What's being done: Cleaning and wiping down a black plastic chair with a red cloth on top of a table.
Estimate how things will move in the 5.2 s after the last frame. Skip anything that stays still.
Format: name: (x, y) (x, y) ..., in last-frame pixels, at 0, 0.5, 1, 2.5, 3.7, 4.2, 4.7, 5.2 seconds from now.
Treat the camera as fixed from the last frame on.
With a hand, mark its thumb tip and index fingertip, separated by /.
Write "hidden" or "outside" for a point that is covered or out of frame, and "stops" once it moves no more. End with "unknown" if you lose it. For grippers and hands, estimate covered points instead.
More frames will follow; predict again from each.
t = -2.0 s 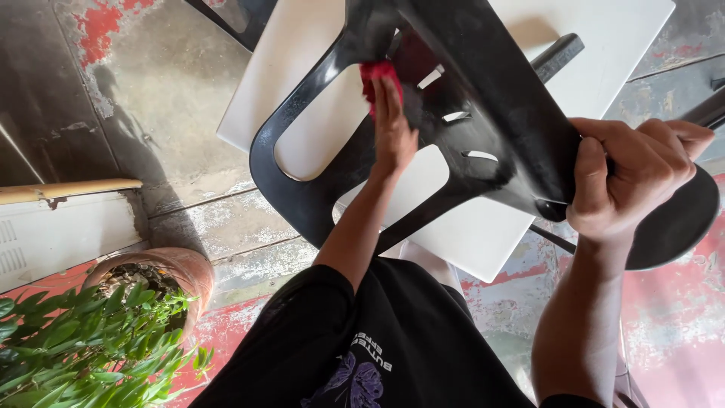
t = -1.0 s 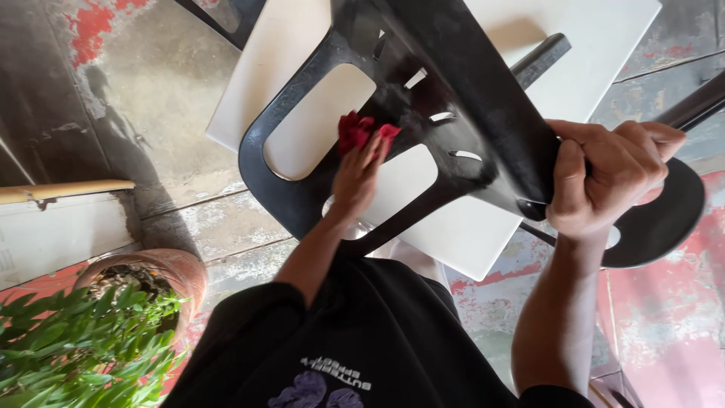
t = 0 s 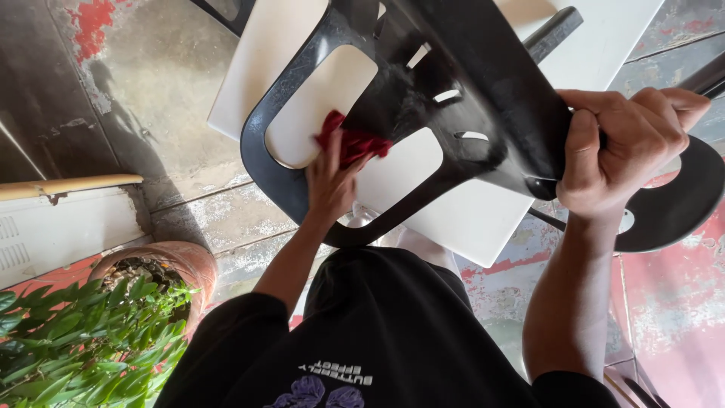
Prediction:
black plastic chair: (406, 93) (418, 91) (438, 84) (455, 117) hidden (383, 99) (425, 93) (389, 103)
red cloth: (353, 141) (377, 101) (387, 81) (448, 164) (359, 203) (347, 207) (350, 200) (316, 161)
left hand: (351, 178)/(367, 151) (410, 124)/(407, 92) (416, 109)/(399, 71) (457, 181)/(448, 155) (350, 238)/(360, 211) (351, 245)/(359, 224) (320, 227)/(343, 219) (309, 210)/(325, 200)
right hand: (582, 124)/(564, 99) (582, 123)/(562, 103) (598, 116)/(575, 94) (584, 89)/(562, 74) unknown

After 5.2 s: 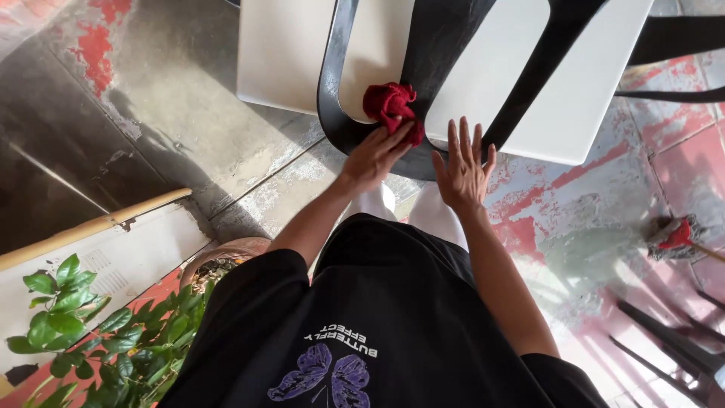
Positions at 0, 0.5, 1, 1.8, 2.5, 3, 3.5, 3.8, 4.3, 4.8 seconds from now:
black plastic chair: (464, 11) (453, 19) outside outside outside outside outside outside outside outside
red cloth: (393, 109) (368, 120) (429, 126) (406, 123) (377, 57) outside (369, 41) outside outside outside
left hand: (401, 161)/(414, 145) (347, 160)/(360, 148) (447, 181)/(463, 158) (441, 165)/(435, 142) (373, 89)/(382, 68) (377, 42)/(388, 21) (350, 63)/(366, 36) outside outside outside
right hand: (434, 154)/(453, 121) (459, 166)/(451, 129) (461, 148)/(463, 119) (471, 173)/(457, 123) (474, 175)/(461, 125) (459, 174)/(449, 124) (430, 170)/(443, 119) (426, 168)/(449, 121) (437, 163)/(458, 116) (454, 162)/(465, 110)

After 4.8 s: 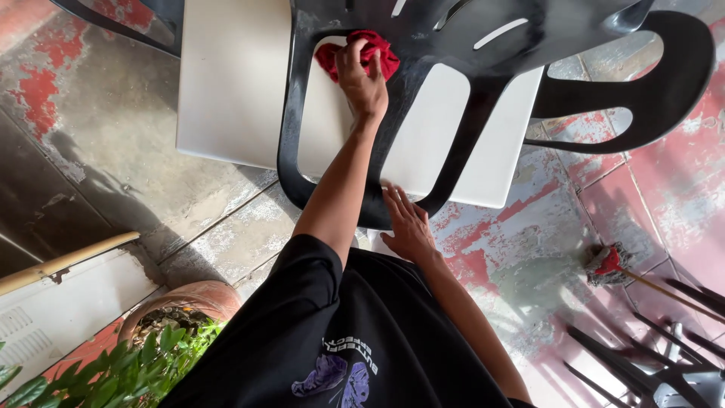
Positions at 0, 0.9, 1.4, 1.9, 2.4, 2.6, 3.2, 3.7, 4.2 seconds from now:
black plastic chair: (417, 48) (410, 41) (385, 47) (368, 54) (394, 59) (386, 74) (364, 102) (362, 111) (359, 105)
red cloth: (362, 54) (359, 57) (338, 191) (330, 202) (319, 195) (309, 198) (386, 224) (281, 195) (395, 224)
left hand: (376, 47)/(366, 35) (379, 78)/(376, 67) (359, 220)/(357, 211) (363, 232)/(354, 218) (286, 223)/(273, 212) (263, 203)/(255, 191) (258, 189)/(259, 188) stops
right hand: (383, 235)/(387, 188) (395, 239)/(383, 194) (385, 240)/(371, 197) (367, 240)/(357, 198) (328, 229)/(318, 200) (295, 229)/(283, 206) (386, 241)/(386, 237) (256, 214)/(258, 200) (393, 231)/(397, 229)

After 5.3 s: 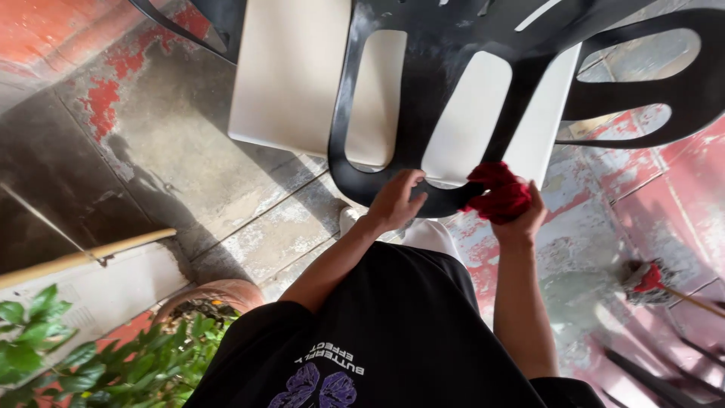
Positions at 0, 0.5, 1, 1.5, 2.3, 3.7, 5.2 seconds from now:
black plastic chair: (447, 36) (434, 31) (424, 28) (439, 29) outside outside outside
red cloth: (498, 193) (490, 171) (492, 160) (500, 152) (524, 21) outside outside
left hand: (423, 192)/(420, 170) (475, 196)/(456, 153) (478, 191)/(463, 145) (486, 191)/(482, 139) (414, 53)/(421, 14) (410, 3)/outside (370, 70)/(393, 49)
right hand: (535, 181)/(515, 175) (506, 126)/(477, 135) (493, 119)/(471, 130) (491, 99)/(472, 87) outside outside outside

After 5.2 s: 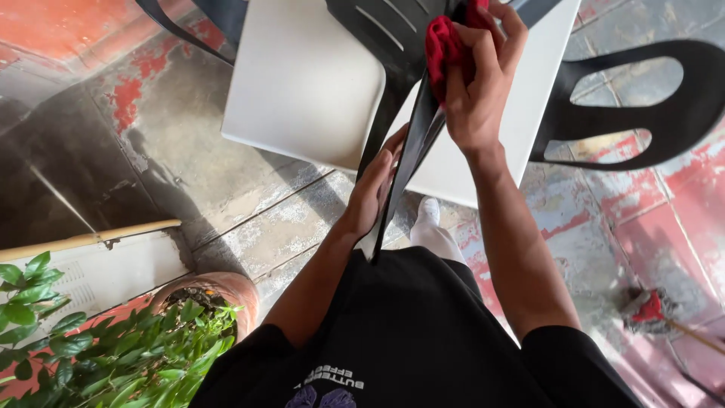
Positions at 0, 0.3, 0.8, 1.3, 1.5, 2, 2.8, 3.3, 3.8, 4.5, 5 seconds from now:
black plastic chair: (410, 66) (414, 65) (390, 84) (402, 94) (403, 85) (391, 66) outside (464, 12) (484, 16) (482, 6) outside
red cloth: (449, 48) (402, 173) (398, 126) (381, 235) (379, 206) (415, 71) outside outside outside outside outside
left hand: (389, 149)/(413, 126) (387, 171)/(414, 158) (380, 166)/(401, 146) (376, 162)/(401, 136) (376, 168)/(407, 150) (393, 155)/(412, 125) (522, 30)/outside outside outside outside outside
right hand: (464, 70)/(455, 34) (403, 197)/(404, 171) (407, 150)/(405, 121) (378, 241)/(389, 212) (383, 220)/(397, 185) (432, 79)/(431, 48) outside (517, 6)/outside outside outside outside

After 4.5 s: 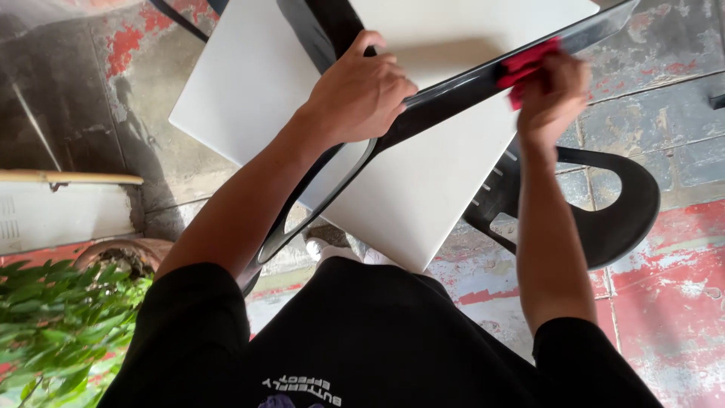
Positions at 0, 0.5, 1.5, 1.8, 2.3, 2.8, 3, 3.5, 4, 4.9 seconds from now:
black plastic chair: (368, 108) (363, 95) (363, 92) (359, 96) (353, 87) (338, 84) (335, 82) (345, 80) (347, 76) (348, 92)
red cloth: (527, 68) (472, 94) (457, 104) (606, 18) (406, 95) (377, 123) (378, 139) (426, 101) (364, 145) (489, 111)
left hand: (400, 99)/(401, 96) (410, 95)/(393, 108) (406, 95)/(398, 103) (404, 98)/(391, 108) (409, 85)/(409, 59) (420, 88)/(413, 55) (411, 90)/(400, 74) (399, 98)/(387, 86) (401, 99)/(394, 80) (450, 148)/(438, 129)
right hand: (542, 74)/(536, 64) (476, 103)/(489, 93) (474, 99)/(481, 86) (606, 28)/(610, 24) (396, 124)/(401, 110) (374, 117)/(378, 101) (392, 133)/(395, 117) (417, 123)/(411, 112) (378, 141)/(380, 122) (497, 107)/(493, 100)

